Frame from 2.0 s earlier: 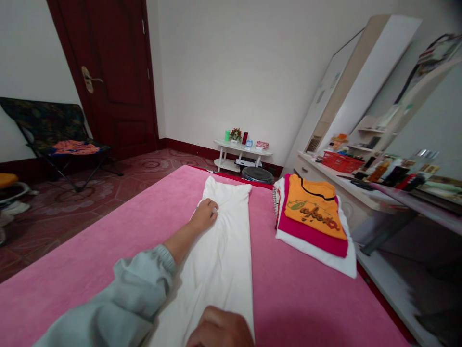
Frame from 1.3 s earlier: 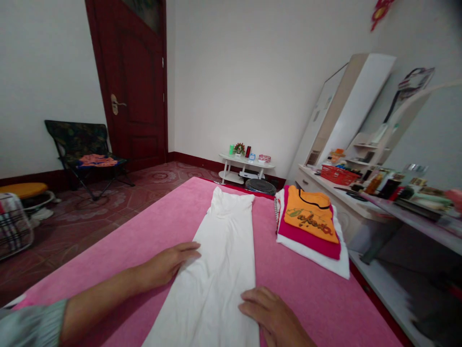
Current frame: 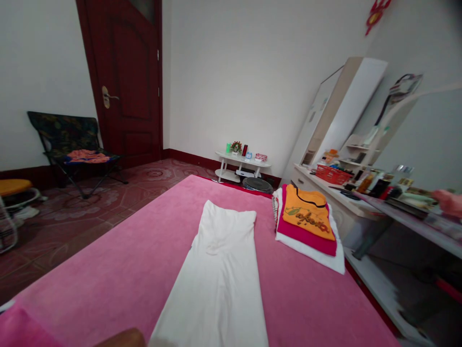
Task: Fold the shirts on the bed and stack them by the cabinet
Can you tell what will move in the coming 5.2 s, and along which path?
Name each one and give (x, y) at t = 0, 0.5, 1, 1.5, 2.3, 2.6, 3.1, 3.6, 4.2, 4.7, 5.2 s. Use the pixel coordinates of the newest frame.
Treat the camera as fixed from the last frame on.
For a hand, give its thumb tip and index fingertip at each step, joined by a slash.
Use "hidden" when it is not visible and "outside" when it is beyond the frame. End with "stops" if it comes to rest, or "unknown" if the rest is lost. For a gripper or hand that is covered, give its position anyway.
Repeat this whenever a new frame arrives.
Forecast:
white Popeye T-shirt: (224, 256) (226, 246) (226, 244) (228, 240) (230, 250) (232, 251) (231, 254) (230, 259) (229, 257) (224, 253) (218, 253)

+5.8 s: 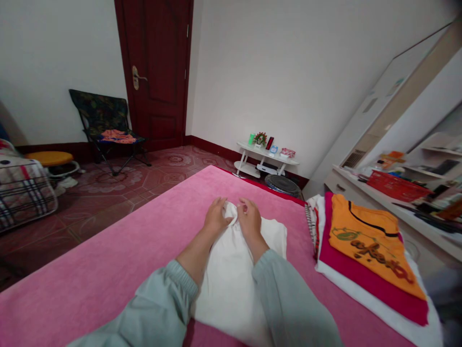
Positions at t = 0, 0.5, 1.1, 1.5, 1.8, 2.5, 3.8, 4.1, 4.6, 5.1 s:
white Popeye T-shirt: (232, 271) (230, 271) (230, 272) (228, 273) (231, 272) (247, 275) (248, 275) (242, 277) (253, 250) (232, 283)
left hand: (230, 218)/(227, 199) (222, 216)/(224, 202) (226, 214)/(230, 210) (229, 217)/(231, 210) (234, 210)/(232, 213) (232, 211)/(231, 210) (214, 308)/(215, 265) (207, 290)/(211, 262) (207, 298)/(217, 279) (208, 302)/(213, 314)
right hand: (240, 207)/(239, 200) (239, 209)/(237, 208) (241, 210)/(238, 209) (244, 210)/(240, 210) (248, 208)/(245, 206) (285, 238)/(283, 229) (278, 315)/(273, 294) (238, 243)/(239, 234) (213, 224)/(223, 212) (227, 214)/(222, 211)

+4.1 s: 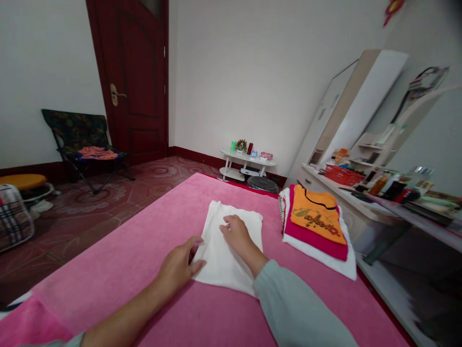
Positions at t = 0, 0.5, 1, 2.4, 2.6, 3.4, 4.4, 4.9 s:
white Popeye T-shirt: (227, 249) (230, 226) (215, 247) (257, 270) (261, 270) (280, 272) (310, 224) (317, 214)
left hand: (201, 260)/(204, 242) (202, 264)/(209, 251) (202, 254)/(206, 261) (225, 254)/(218, 249) (227, 257)/(225, 242) (247, 227)/(249, 230) stops
right hand: (223, 226)/(223, 221) (202, 218)/(210, 208) (213, 207)/(209, 206) unknown

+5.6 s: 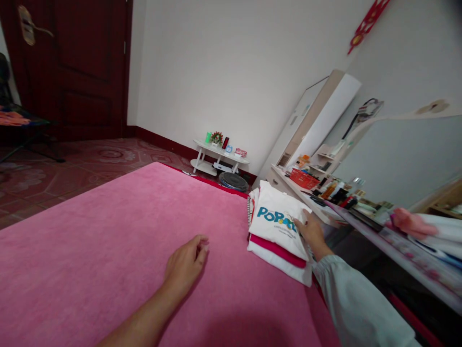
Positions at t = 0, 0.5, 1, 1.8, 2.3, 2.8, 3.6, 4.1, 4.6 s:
left hand: (205, 248)/(207, 241) (204, 249)/(206, 242) (203, 249)/(207, 242) (201, 274)/(211, 265) (204, 271)/(209, 269) (205, 273)/(208, 271) (207, 274)/(209, 272) (201, 247)/(204, 248) (200, 246)/(204, 248)
right hand: (296, 220)/(304, 211) (309, 219)/(308, 210) unknown

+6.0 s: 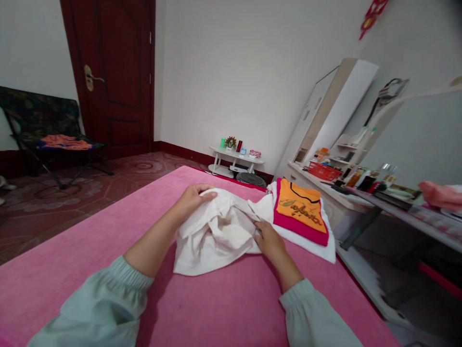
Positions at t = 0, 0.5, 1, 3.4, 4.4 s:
white Popeye T-shirt: (219, 229) (215, 227) (217, 234) (175, 221) (184, 212)
orange shirt with black trim: (300, 204) (300, 204) (300, 204) (300, 204) (258, 205)
left hand: (217, 197)/(218, 196) (197, 186)/(194, 183) (209, 222)/(211, 215) (144, 195)/(151, 195) (170, 217)/(171, 207)
right hand: (257, 234)/(252, 227) (274, 220)/(269, 221) (250, 229)/(247, 213) (234, 168)/(234, 164) (238, 226)/(238, 227)

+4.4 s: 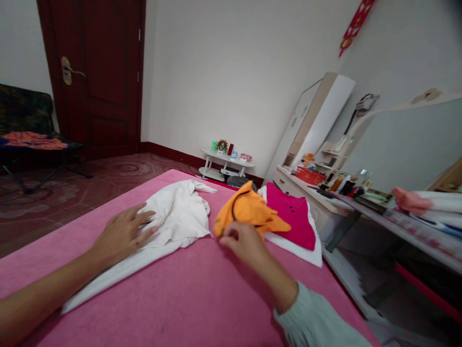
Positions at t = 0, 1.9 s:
white Popeye T-shirt: (171, 220) (156, 228)
orange shirt with black trim: (249, 213) (204, 293)
right hand: (228, 234)/(229, 236) (258, 272)/(251, 252)

